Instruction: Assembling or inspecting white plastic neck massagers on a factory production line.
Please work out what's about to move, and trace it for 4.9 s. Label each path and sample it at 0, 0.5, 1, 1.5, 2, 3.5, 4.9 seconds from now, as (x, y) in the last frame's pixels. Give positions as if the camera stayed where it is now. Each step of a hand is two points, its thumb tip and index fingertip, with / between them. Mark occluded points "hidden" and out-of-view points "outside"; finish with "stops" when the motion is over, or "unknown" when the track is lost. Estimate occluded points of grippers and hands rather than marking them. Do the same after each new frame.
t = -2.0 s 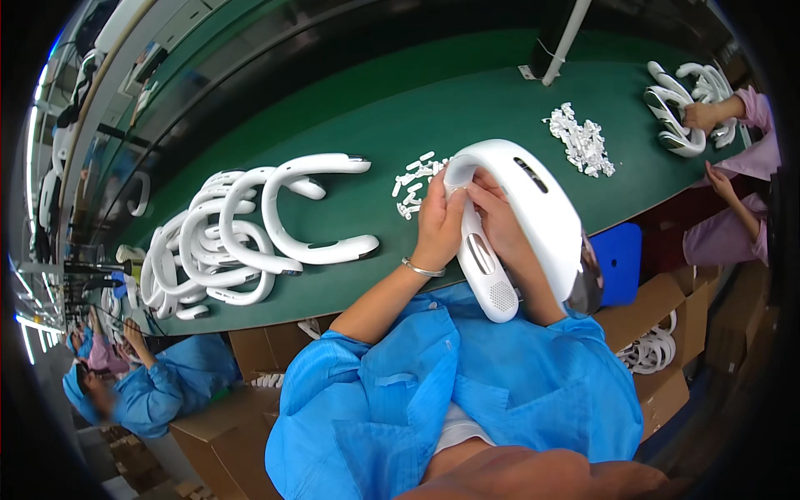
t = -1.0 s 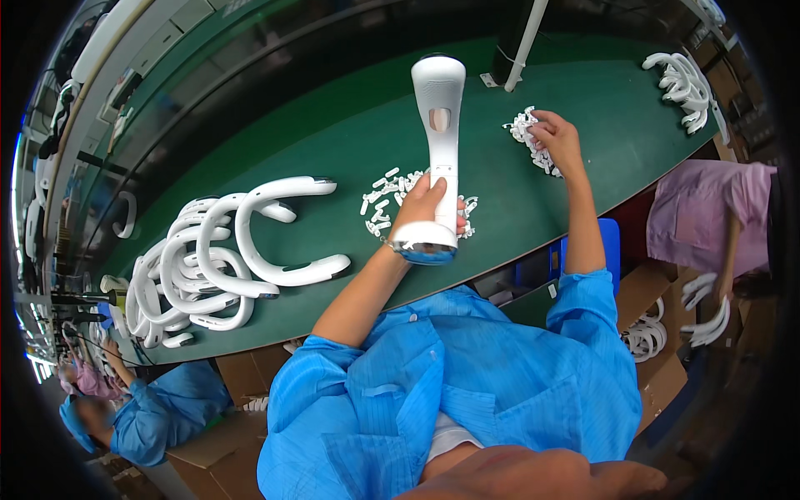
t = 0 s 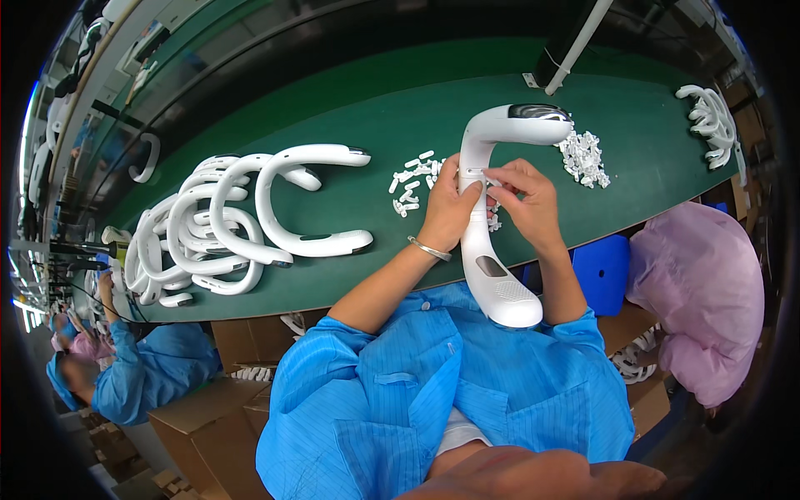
white neck massager: (474, 181) (474, 185) (483, 190) (481, 188) (649, 149) (670, 160) (670, 160)
white neck massager: (264, 201) (264, 201) (264, 201) (264, 201) (264, 201) (475, 169) (470, 190)
left hand: (481, 185)/(474, 159) (481, 191)/(478, 164) (481, 189)/(485, 169) (472, 175)/(479, 169) (323, 154)/(295, 122) (480, 164)/(489, 163) (476, 185)/(476, 156)
right hand: (493, 195)/(493, 173) (495, 185)/(492, 179) (495, 187)/(496, 181) (487, 176)/(475, 170) (645, 150)/(641, 150) (495, 163)/(491, 154) (493, 190)/(492, 173)

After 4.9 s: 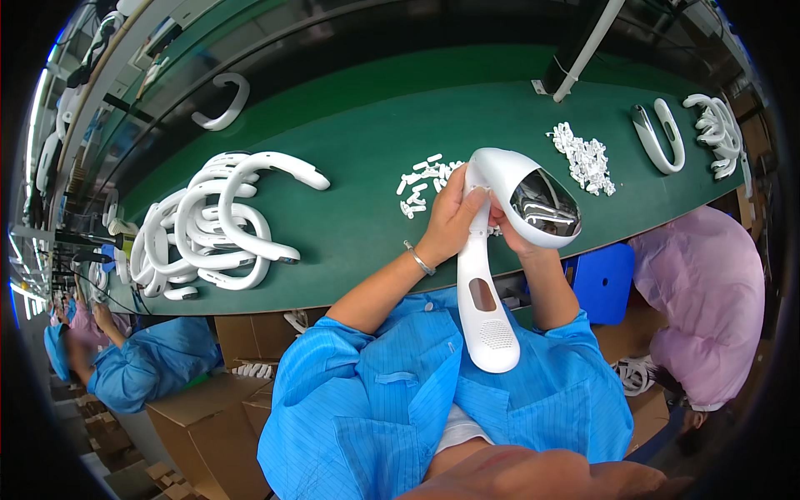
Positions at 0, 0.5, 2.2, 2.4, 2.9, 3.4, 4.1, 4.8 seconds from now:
white neck massager: (476, 194) (472, 196) (492, 181) (486, 177) (474, 192) (467, 205) stops
small white plastic cap: hidden hidden hidden hidden hidden (475, 184) (496, 179) (478, 186)
left hand: (482, 188)/(483, 161) (475, 192)/(478, 164) (498, 201)/(507, 166) (490, 186)/(499, 164) (470, 176)/(484, 166) (462, 176)/(477, 162) (460, 186)/(473, 168) (473, 202)/(480, 172)
right hand: (498, 194)/(498, 177) (494, 193)/(486, 178) (502, 189)/(500, 163) (499, 188)/(497, 175) (485, 181)/(475, 178) (480, 192)/(483, 178) (501, 180)/(492, 163) (485, 196)/(486, 188)

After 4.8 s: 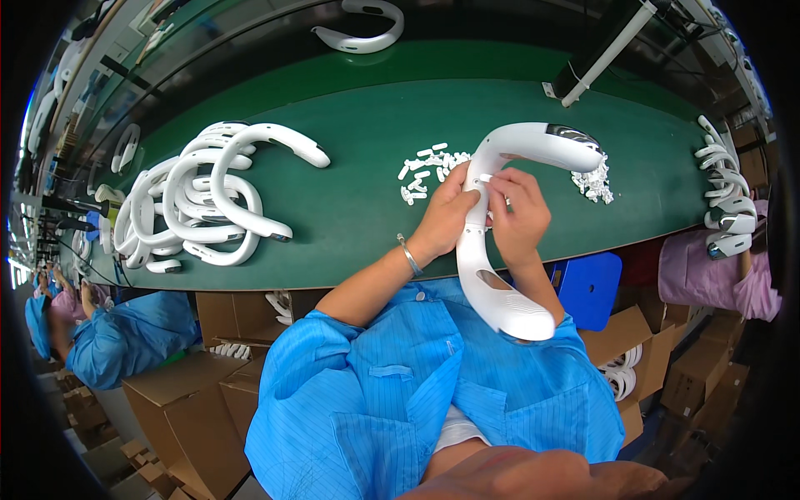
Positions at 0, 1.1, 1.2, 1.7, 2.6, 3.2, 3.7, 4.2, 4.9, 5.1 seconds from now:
white neck massager: (475, 200) (486, 185) (484, 188) (482, 182) (460, 200) (384, 152) (361, 156) (364, 187) (389, 173) (390, 173)
white neck massager: (396, 27) (396, 27) (396, 27) (396, 27) (396, 27) (505, 27) (407, 95) (410, 105) stops
left hand: (477, 194)/(486, 165) (491, 210)/(493, 171) (492, 211)/(495, 175) (495, 207)/(497, 168) (476, 171)/(484, 154) (382, 155)/(389, 147) (370, 195)/(367, 169) (389, 185)/(381, 166) (433, 191)/(424, 163) (439, 197)/(429, 165)
right hand: (490, 189)/(493, 181) (505, 215)/(507, 199) (508, 216)/(510, 197) (510, 208)/(511, 188) (488, 179)/(486, 163) (491, 44)/(484, 25) (398, 143)/(387, 128) (446, 149)/(442, 145) (452, 186)/(443, 172) (447, 197)/(441, 181)

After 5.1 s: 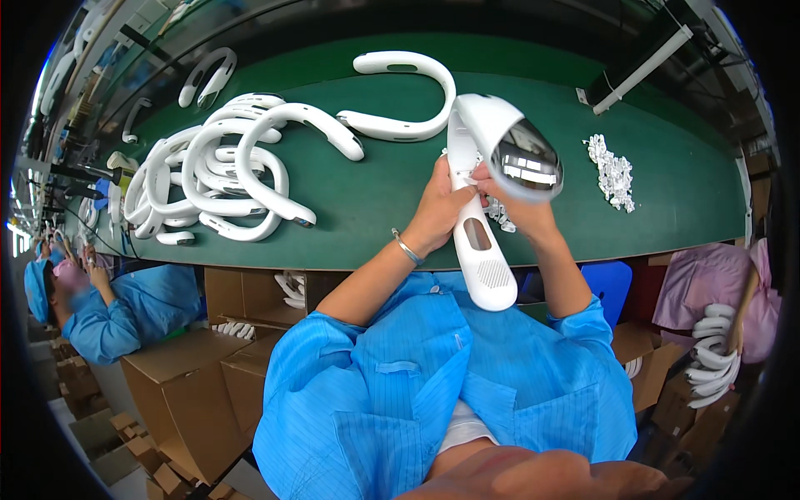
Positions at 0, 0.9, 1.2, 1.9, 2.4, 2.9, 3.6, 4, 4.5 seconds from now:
white neck massager: (462, 152) (500, 170) (515, 150) (701, 193) (701, 185) stops
white neck massager: (449, 94) (449, 94) (449, 94) (449, 94) (450, 96) (464, 126) (486, 103) (491, 158) (493, 150)
small white plastic cap: hidden hidden hidden hidden hidden hidden (508, 141) (492, 161) (489, 167)
left hand: (476, 188)/(467, 155) (491, 200)/(489, 167) (493, 186)/(493, 160) (434, 124)/(429, 102) (444, 121)/(437, 103) (434, 110)/(412, 108) (490, 120)/(493, 112) (489, 127)/(488, 117) (487, 136)/(493, 145)
right hand: (485, 188)/(479, 172) (500, 203)/(498, 178) (508, 206)/(508, 182) (681, 208)/(677, 211) (648, 172)/(652, 164) (622, 163)/(622, 158) (514, 147)/(507, 144) (505, 170)/(501, 163) (497, 168)/(494, 170)

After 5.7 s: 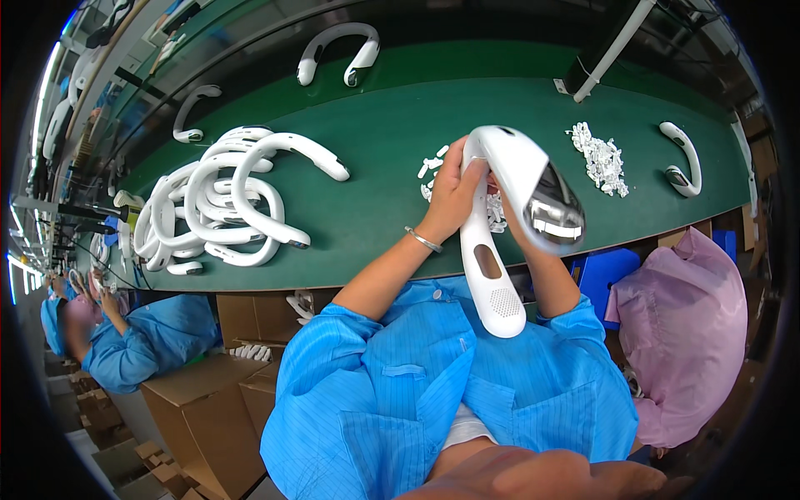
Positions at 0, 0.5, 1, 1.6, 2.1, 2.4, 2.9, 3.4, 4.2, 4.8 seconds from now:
white neck massager: (476, 156) (481, 169) (451, 167) (474, 162) (487, 159) (478, 150) (474, 165) (490, 139) (524, 172) (695, 157)
white neck massager: (346, 29) (346, 29) (346, 29) (346, 29) (346, 29) (346, 29) (346, 29) (346, 29) (346, 29) (535, 10)
small white plastic cap: hidden hidden hidden hidden (501, 164) (521, 140) hidden hidden hidden hidden
left hand: (481, 160)/(479, 137) (483, 161)/(489, 151) (457, 196)/(462, 186) (483, 188)/(480, 160) (484, 172)/(497, 175) (470, 159)/(491, 166) (487, 177)/(493, 163) (491, 188)/(490, 158) (517, 190)/(518, 167) (506, 54)/(497, 40)
right hand: (489, 178)/(498, 159) (490, 168)/(486, 162) (535, 165)/(527, 152) (516, 178)/(514, 177) (512, 166)/(504, 165) (518, 145)/(514, 136) (490, 171)/(483, 162) (502, 188)/(502, 174) (528, 199)/(531, 178) (687, 167)/(686, 168)

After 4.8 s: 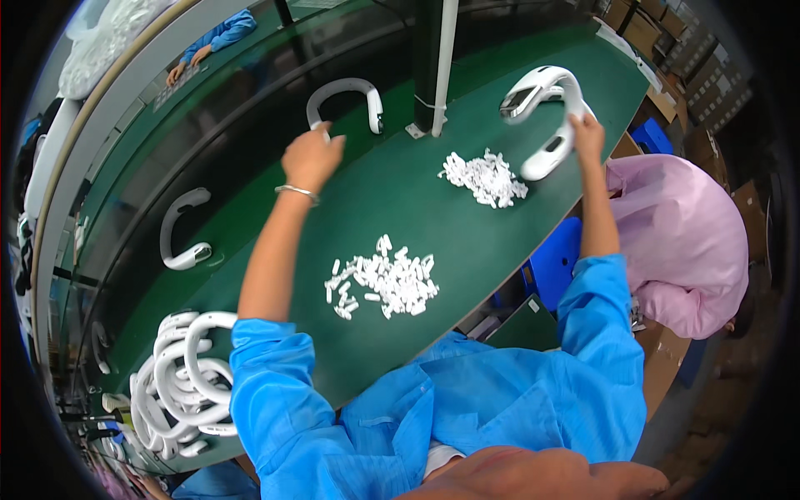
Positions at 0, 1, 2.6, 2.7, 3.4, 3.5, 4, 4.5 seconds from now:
white neck massager: (340, 85) (234, 193) (274, 240) (283, 242) (306, 265) (317, 274) (322, 283) (324, 279)
small white plastic cap: hidden hidden hidden hidden (360, 249) (359, 255) (357, 271) (354, 284)
left hand: (340, 143)/(327, 132) (231, 244)/(210, 232) (295, 262)/(288, 257) (309, 259)/(302, 254) (320, 266)/(330, 262) (330, 272)/(339, 270) (355, 296)/(343, 271) (364, 298)/(349, 273)
right hand: (570, 116)/(569, 117) (297, 138)/(291, 130) (395, 234)/(387, 231) (397, 230)/(390, 227) (368, 247)/(356, 243) (365, 253)/(357, 251) (373, 269)/(361, 260) (363, 285)/(361, 278)

